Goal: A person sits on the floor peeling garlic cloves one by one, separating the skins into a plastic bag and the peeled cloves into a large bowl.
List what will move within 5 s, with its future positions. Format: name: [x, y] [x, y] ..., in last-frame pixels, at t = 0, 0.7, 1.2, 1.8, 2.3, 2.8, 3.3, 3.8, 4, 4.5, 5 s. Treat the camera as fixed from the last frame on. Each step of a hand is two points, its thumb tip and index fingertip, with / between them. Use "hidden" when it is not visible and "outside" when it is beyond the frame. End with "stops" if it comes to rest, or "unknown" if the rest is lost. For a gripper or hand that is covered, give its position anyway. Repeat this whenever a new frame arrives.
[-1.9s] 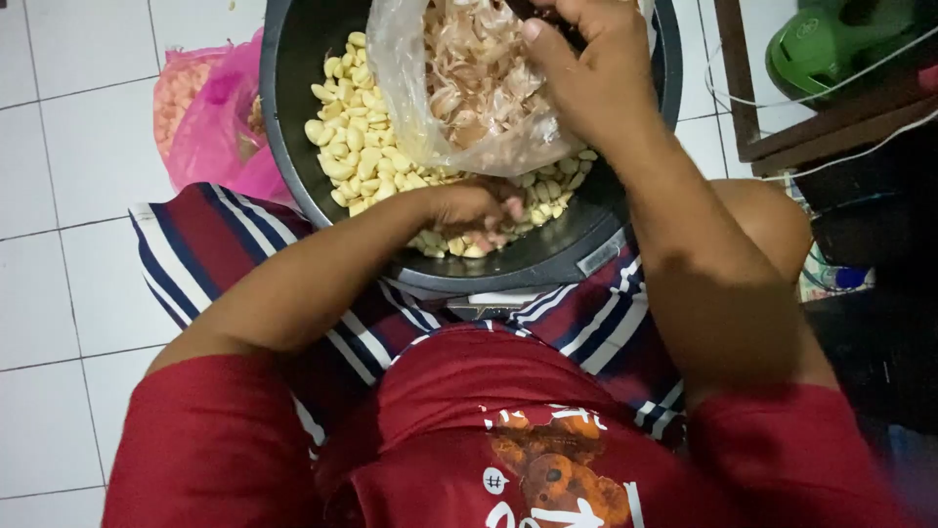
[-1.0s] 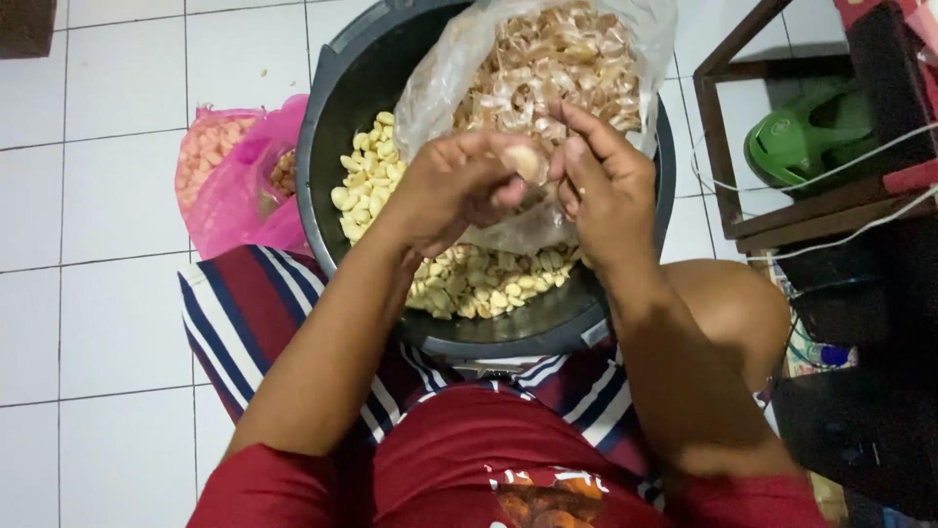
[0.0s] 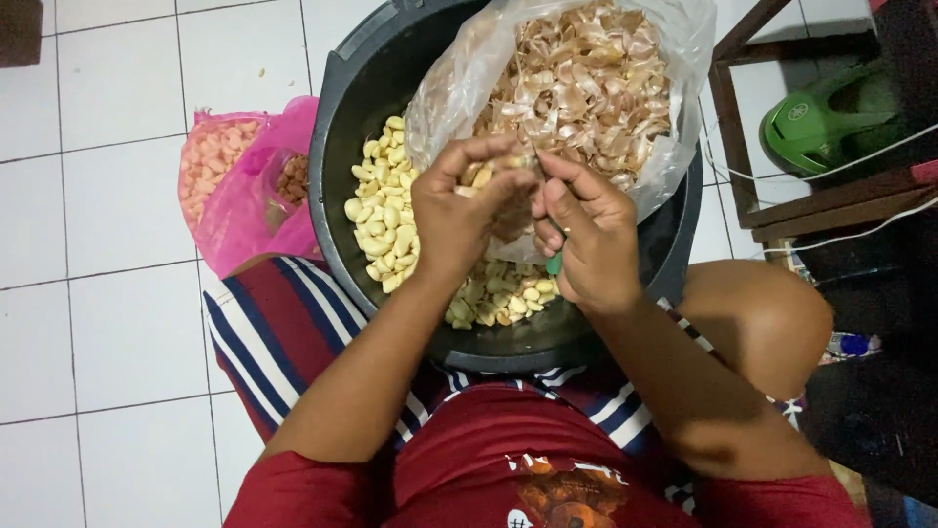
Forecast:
small knife with green handle: [550, 208] [537, 184] [538, 173] [535, 162] [533, 166] [527, 182] [530, 185] [545, 205] [530, 208] [529, 205] [516, 187]
small handful of garlic cloves: [492, 170] [482, 161] [487, 161] [448, 148] [467, 149] [494, 145] [478, 151] [496, 146] [492, 145] [493, 146] [490, 174]
left hand: [531, 175]/[507, 136] [511, 174]/[484, 141] [521, 164]/[505, 122] [457, 132]/[462, 113] [462, 135]/[471, 110] [494, 150]/[494, 125] [504, 167]/[483, 141] [496, 160]/[501, 123] [490, 155]/[492, 130] [487, 155]/[493, 125] [474, 152]/[495, 135]
right hand: [553, 181]/[543, 154] [526, 192]/[508, 140] [546, 167]/[541, 124] [539, 178]/[536, 144] [536, 183]/[536, 130] [537, 185]/[518, 136] [522, 189]/[497, 142] [544, 182]/[532, 135] [522, 194]/[523, 127] [527, 187]/[512, 136] [526, 176]/[511, 133]

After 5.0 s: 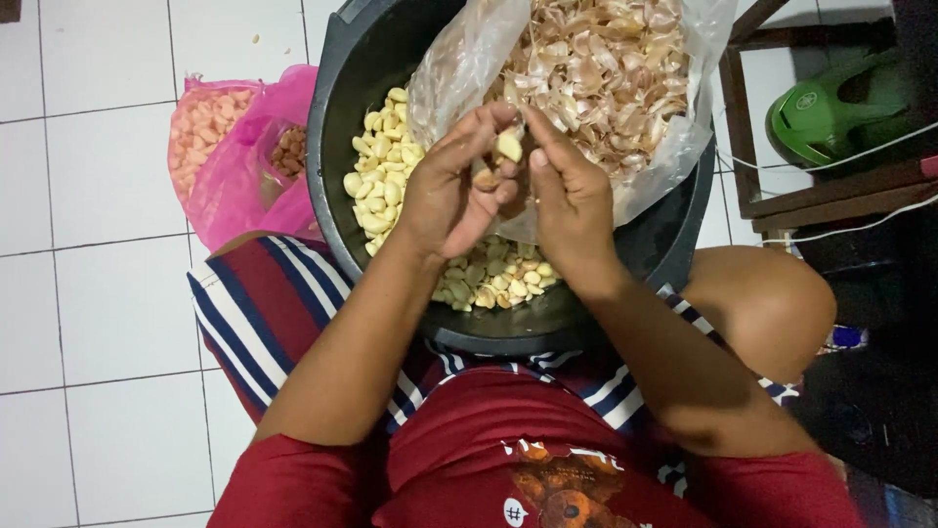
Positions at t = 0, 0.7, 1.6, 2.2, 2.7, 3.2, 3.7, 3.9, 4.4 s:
small knife with green handle: [531, 164] [573, 145] [546, 172] [562, 192] [538, 158] [548, 147] [572, 127] [542, 151] [551, 161]
small handful of garlic cloves: [504, 150] [444, 142] [504, 140] [526, 111] [514, 118] [524, 125] [516, 125] [508, 123] [510, 135]
left hand: [489, 125]/[511, 108] [451, 103]/[457, 58] [501, 134]/[513, 108] [515, 129]/[519, 99] [514, 122]/[512, 118] [522, 128]/[521, 128] [516, 137]/[513, 114] [513, 144]/[509, 116] [528, 149]/[515, 126]
right hand: [542, 152]/[529, 106] [577, 164]/[571, 82] [534, 182]/[530, 116] [562, 157]/[553, 115] [540, 161]/[540, 109] [558, 151]/[548, 115] [564, 142]/[571, 83] [545, 166]/[543, 98] [543, 160]/[525, 125]

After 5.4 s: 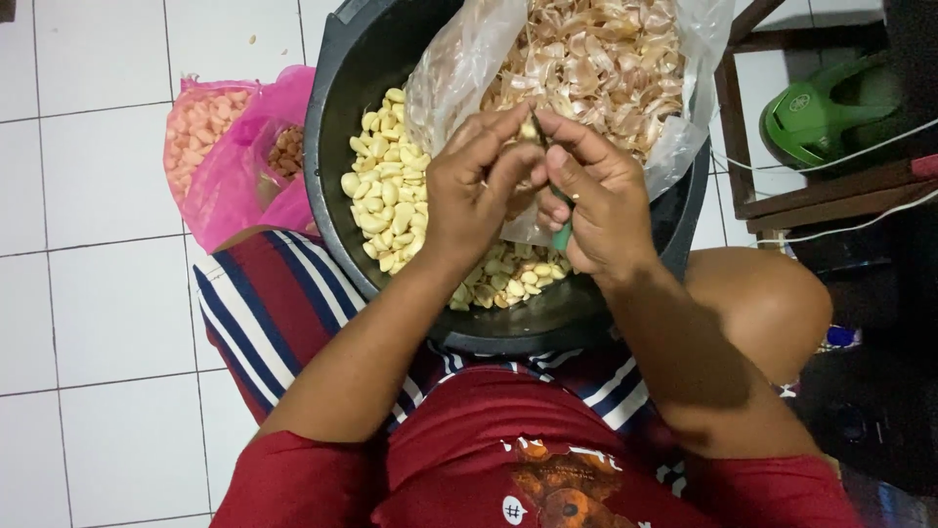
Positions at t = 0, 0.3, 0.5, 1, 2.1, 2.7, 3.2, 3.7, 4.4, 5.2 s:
small knife with green handle: [554, 179] [559, 134] [549, 144] [515, 208] [539, 155] [538, 147] [535, 153] [543, 179] [529, 136] [574, 126]
small handful of garlic cloves: [526, 129] [488, 104] [505, 131] [478, 194] [514, 105] [518, 137] [507, 134] [507, 117] [512, 139] [490, 121]
left hand: [531, 145]/[533, 105] [497, 121]/[498, 79] [519, 148]/[515, 113] [487, 215]/[481, 216] [506, 131]/[508, 79] [532, 158]/[529, 104] [510, 152]/[512, 120] [514, 143]/[505, 99] [512, 162]/[503, 115] [516, 148]/[499, 98]
right hand: [555, 149]/[543, 117] [554, 151]/[574, 82] [552, 156]/[551, 95] [516, 218]/[493, 190] [534, 167]/[539, 96] [540, 168]/[534, 132] [532, 168]/[522, 118] [541, 157]/[546, 91] [536, 155]/[532, 112] [572, 137]/[567, 118]

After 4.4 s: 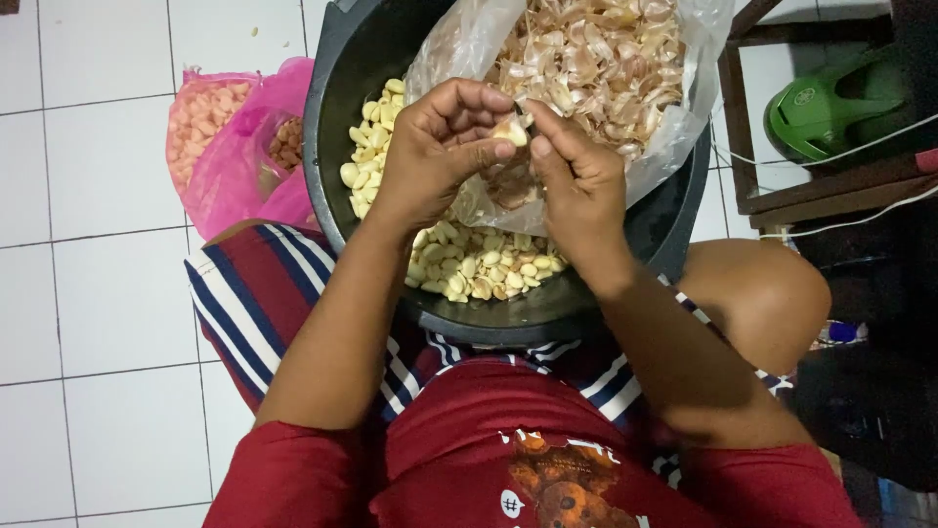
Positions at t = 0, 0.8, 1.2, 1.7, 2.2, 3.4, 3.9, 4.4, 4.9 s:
small knife with green handle: [528, 129] [573, 119] [530, 149] [623, 108] [600, 119] [541, 133] [549, 150] [535, 149] [564, 154]
small handful of garlic cloves: [510, 132] [488, 114] [503, 122] [399, 110] hidden hidden hidden hidden hidden
garlic clove: hidden hidden hidden hidden hidden [516, 115] [523, 109] [495, 125] [494, 97]
left hand: [510, 155]/[501, 107] [515, 141]/[498, 91] [506, 144]/[493, 80] [402, 118]/[407, 102] [484, 221]/[482, 222] [522, 138]/[510, 96] [521, 128]/[514, 99] [510, 123]/[458, 34] [507, 106]/[479, 45]
right hand: [535, 148]/[531, 104] [571, 130]/[566, 110] [525, 162]/[507, 105] [592, 102]/[600, 71] [572, 118]/[575, 125] [549, 148]/[542, 91] [551, 148]/[542, 101] [526, 161]/[538, 83] [561, 128]/[567, 75]

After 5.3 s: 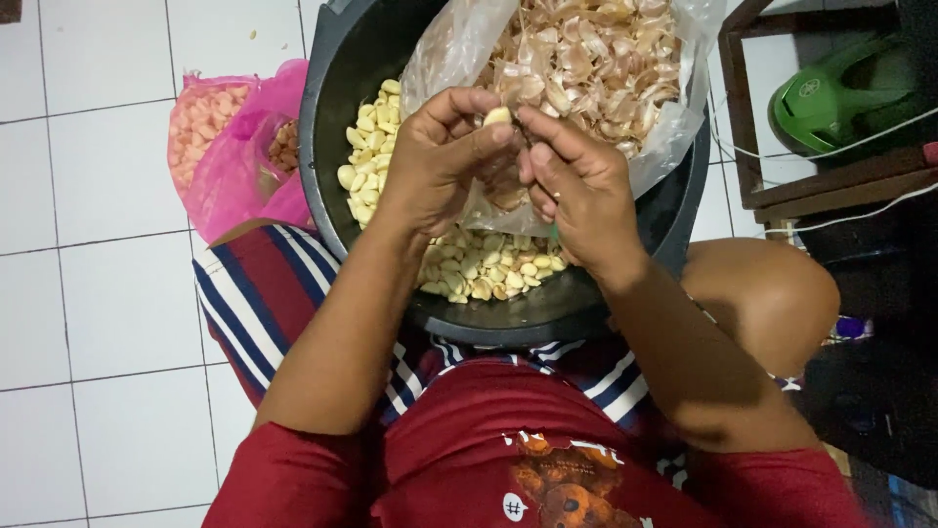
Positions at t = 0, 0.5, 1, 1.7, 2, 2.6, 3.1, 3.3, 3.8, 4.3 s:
small knife with green handle: [533, 158] [542, 172] [540, 134] [523, 138] [529, 138] [541, 169] [543, 173] [526, 144] [582, 99] [594, 119]
garlic clove: [498, 117] [493, 109] [488, 103] [502, 113] [504, 124] [499, 111] [462, 84] [474, 96] hidden hidden
left hand: [499, 137]/[492, 106] [478, 108]/[505, 88] [472, 108]/[491, 87] [490, 123]/[504, 105] [489, 129]/[502, 108] [499, 132]/[488, 106] [452, 97]/[466, 83] [460, 101]/[480, 91] [408, 147]/[380, 111] [513, 273]/[504, 278]
right hand: [536, 157]/[521, 112] [545, 153]/[525, 104] [544, 142]/[536, 87] [528, 160]/[526, 106] [530, 153]/[527, 106] [542, 145]/[528, 97] [531, 141]/[537, 79] [524, 146]/[529, 84] [595, 115]/[593, 109] [568, 127]/[579, 122]

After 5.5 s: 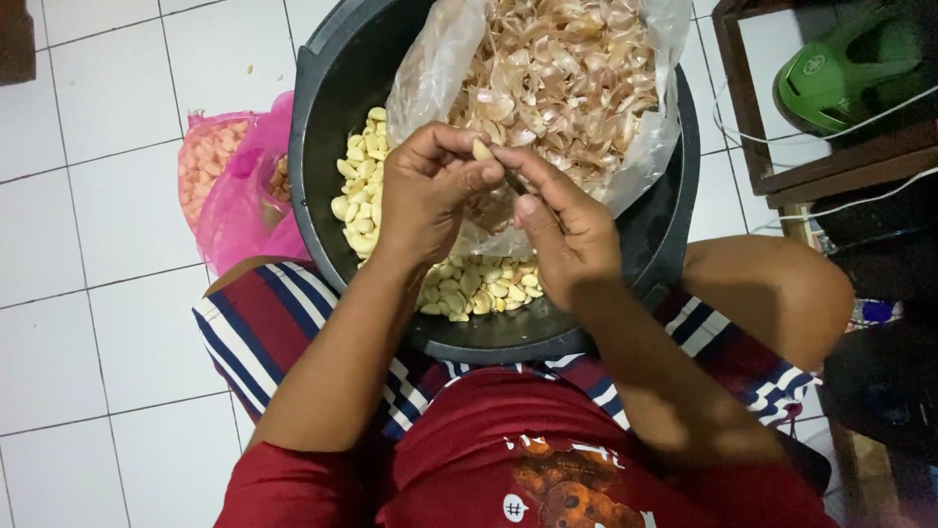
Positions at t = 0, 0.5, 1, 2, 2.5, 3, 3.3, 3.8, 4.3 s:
small knife with green handle: [516, 185] [515, 194] [519, 187] [558, 159] [552, 160] [563, 161] [555, 200] [505, 168] [519, 198]
garlic clove: [482, 151] [476, 158] [478, 154] [385, 138] hidden hidden hidden hidden hidden
garlic clove: hidden hidden hidden hidden hidden hidden [494, 174] [480, 144] [474, 145]
left hand: [495, 173]/[478, 146] [491, 174]/[468, 143] [502, 171]/[490, 129] [380, 151]/[386, 122] [509, 295]/[502, 298] [507, 321]/[521, 315] [484, 181]/[497, 155] [488, 166]/[477, 125] [497, 162]/[475, 115]
right hand: [526, 197]/[504, 146] [524, 207]/[493, 157] [524, 193]/[509, 145] [560, 167]/[582, 99] [549, 169]/[541, 114] [559, 176]/[563, 97] [551, 172]/[531, 126] [505, 197]/[493, 131] [523, 175]/[505, 134]

